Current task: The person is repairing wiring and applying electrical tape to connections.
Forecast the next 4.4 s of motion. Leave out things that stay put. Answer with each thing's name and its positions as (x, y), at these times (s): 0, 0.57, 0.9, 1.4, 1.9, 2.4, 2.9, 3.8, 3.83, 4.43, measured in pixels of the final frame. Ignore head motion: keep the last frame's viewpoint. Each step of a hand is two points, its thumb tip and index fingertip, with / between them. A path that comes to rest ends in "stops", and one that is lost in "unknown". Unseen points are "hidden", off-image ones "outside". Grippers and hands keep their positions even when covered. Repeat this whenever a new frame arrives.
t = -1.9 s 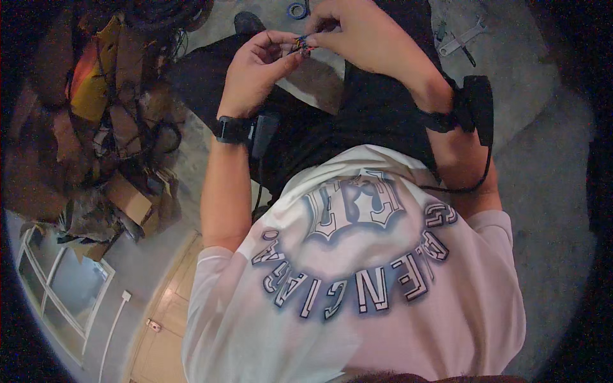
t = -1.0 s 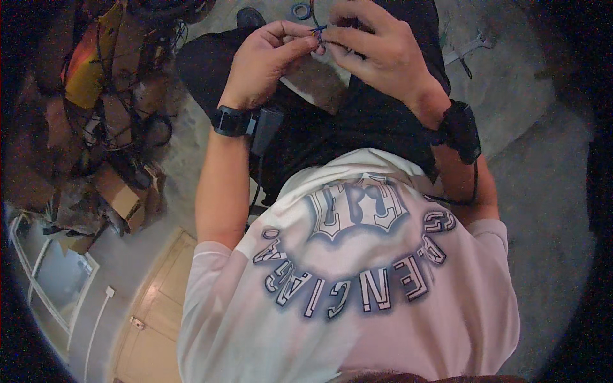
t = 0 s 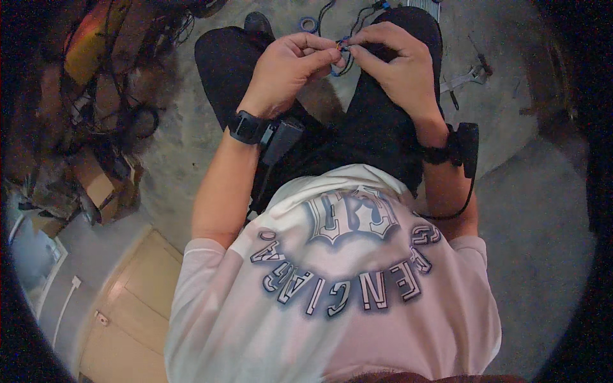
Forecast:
black cable with spliced colored wires: (344, 46) (394, 91) (396, 91) (403, 102) (404, 106) (399, 107) (390, 116) (386, 115) (386, 115) (373, 118)
left hand: (334, 50)/(336, 49) (387, 97)/(386, 91) (389, 98)/(387, 92) (395, 105)/(394, 96) (395, 110)/(392, 101) (391, 108)/(388, 102) (386, 125)/(381, 110) (377, 123)/(375, 109) (376, 123)/(374, 109) (362, 121)/(361, 111)
right hand: (356, 50)/(356, 39) (404, 100)/(406, 89) (405, 106)/(408, 94) (402, 127)/(409, 124) (398, 123)/(402, 117) (403, 121)/(395, 117) (396, 128)/(383, 129) (392, 126)/(380, 130) (392, 126)/(380, 130) (374, 126)/(362, 137)

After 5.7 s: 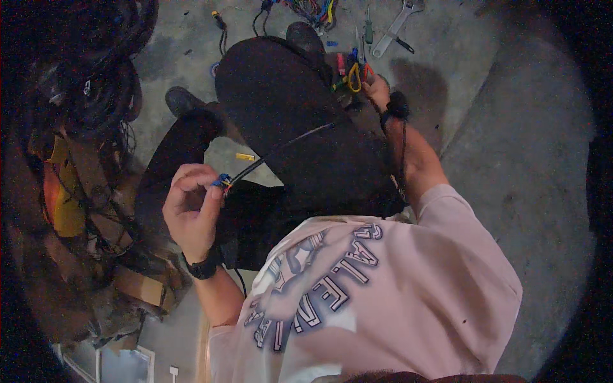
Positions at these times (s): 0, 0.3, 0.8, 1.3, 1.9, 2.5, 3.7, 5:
black cable with spliced colored wires: (226, 183) (223, 202) (228, 247) (236, 260) (226, 254) (228, 240) (220, 201) (255, 160)
green and yellow pliers: (340, 84) (340, 84) (340, 84) (340, 84) (349, 95) hidden (305, 293) (300, 257)
scissors with yellow and orange handles: (360, 66) (369, 57) (367, 59) (372, 70) (380, 69) (380, 69) hidden hidden
left hand: (219, 177)/(212, 169) (220, 205)/(208, 196) (238, 262)/(217, 239) (244, 269)/(224, 247) (235, 266)/(215, 245) (225, 249)/(218, 234) (205, 200)/(220, 202) (243, 152)/(248, 166)
right hand: (366, 75)/(373, 69) (365, 70)/(371, 60) (364, 75)/(369, 64) (368, 77)/(373, 73) (349, 100)/(357, 97) (358, 108)/(362, 105) (362, 313)/(307, 255) (337, 291)/(303, 243)

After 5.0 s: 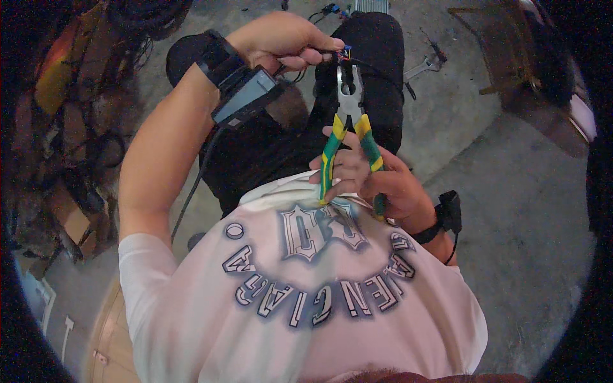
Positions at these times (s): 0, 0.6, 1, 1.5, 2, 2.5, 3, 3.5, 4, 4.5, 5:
black cable with spliced colored wires: (345, 53) (359, 53) (359, 52) (356, 54) (359, 57) (355, 58) (361, 67) (365, 77) (361, 78) (356, 71) (351, 65)
green and yellow pliers: (351, 124) (364, 124) (361, 121) (355, 119) (360, 118) (363, 117) (381, 118) (387, 131) (388, 140) (380, 130) (373, 122)
left hand: (344, 42)/(333, 56) (354, 44)/(348, 57) (354, 42)/(348, 56) (357, 46)/(349, 59) (365, 49)/(346, 61) (362, 48)/(347, 61) (368, 61)/(349, 65) (373, 72)/(354, 76) (365, 71)/(352, 78) (361, 65)/(347, 72) (359, 56)/(344, 65)
right hand: (364, 180)/(335, 137) (364, 180)/(346, 143) (362, 180)/(343, 141) (361, 183)/(340, 140) (371, 184)/(343, 139) (368, 173)/(348, 139) (383, 162)/(385, 127) (394, 165)/(399, 128) (407, 177)/(371, 153) (405, 167)/(356, 141) (396, 165)/(346, 137)

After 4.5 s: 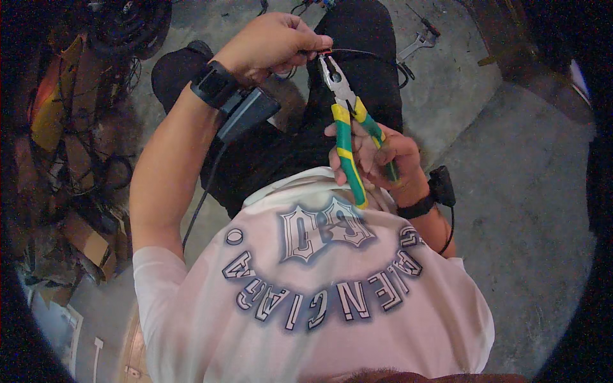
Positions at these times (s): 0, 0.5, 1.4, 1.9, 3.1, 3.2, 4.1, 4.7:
black cable with spliced colored wires: (327, 50) (321, 43) (330, 44) (321, 42) (319, 41) (318, 40) (334, 44) (337, 46)
green and yellow pliers: (350, 112) (341, 104) (348, 105) (339, 102) (349, 100) (347, 103) (358, 104) (362, 106)
left hand: (332, 42)/(317, 52) (329, 33)/(313, 44) (335, 37)/(320, 47) (327, 36)/(309, 45) (328, 28)/(311, 39) (326, 28)/(308, 39) (340, 30)/(324, 41) (342, 34)/(326, 44)
right hand: (386, 158)/(329, 129) (376, 156)/(317, 125) (381, 158)/(323, 124) (361, 152)/(319, 121) (383, 147)/(329, 116) (381, 147)/(325, 118) (391, 143)/(334, 117) (398, 151)/(340, 127)

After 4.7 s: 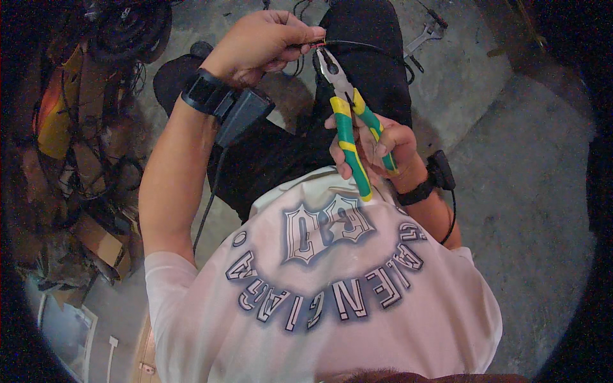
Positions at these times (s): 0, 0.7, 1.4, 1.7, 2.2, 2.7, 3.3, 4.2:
green and yellow pliers: (349, 103) (349, 99) (351, 107) (354, 114) (353, 107) (356, 104) (355, 95) (450, 119)
left hand: (325, 30)/(310, 41) (317, 30)/(305, 39) (332, 35)/(320, 43) (332, 31)/(322, 40) (333, 34)/(320, 41) (333, 36)/(320, 42) (329, 32)/(317, 42) (315, 40)/(315, 48)
right hand: (387, 150)/(327, 125) (390, 144)/(330, 120) (361, 146)/(358, 112) (368, 150)/(350, 132) (377, 153)/(343, 116) (372, 148)/(350, 118) (368, 127)/(374, 96) (451, 153)/(455, 117)

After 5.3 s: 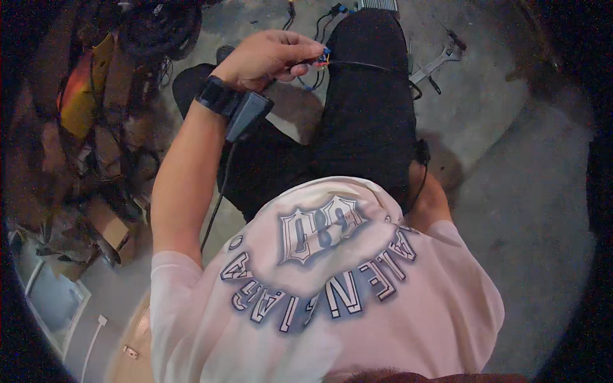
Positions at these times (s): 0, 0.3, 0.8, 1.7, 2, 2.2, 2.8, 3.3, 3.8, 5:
black cable with spliced colored wires: (324, 59) (330, 76) (304, 81) (303, 60) (309, 61) (312, 62) (317, 61) (311, 59) (304, 52) (310, 46)
left hand: (321, 48)/(322, 56) (326, 86)/(333, 67) (306, 92)/(311, 57) (306, 77)/(285, 63) (310, 80)/(293, 63) (312, 79)/(297, 63) (310, 82)/(302, 63) (296, 74)/(296, 62) (291, 67)/(288, 58) (295, 61)/(295, 51)
right hand: (404, 142)/(409, 140) (401, 145)/(406, 143) (388, 75)/(392, 51) (337, 73)/(331, 59) (341, 73)/(338, 61) (343, 73)/(341, 62) (346, 72)/(345, 61) (326, 75)/(332, 58) (310, 76)/(320, 52) (314, 62)/(323, 50)

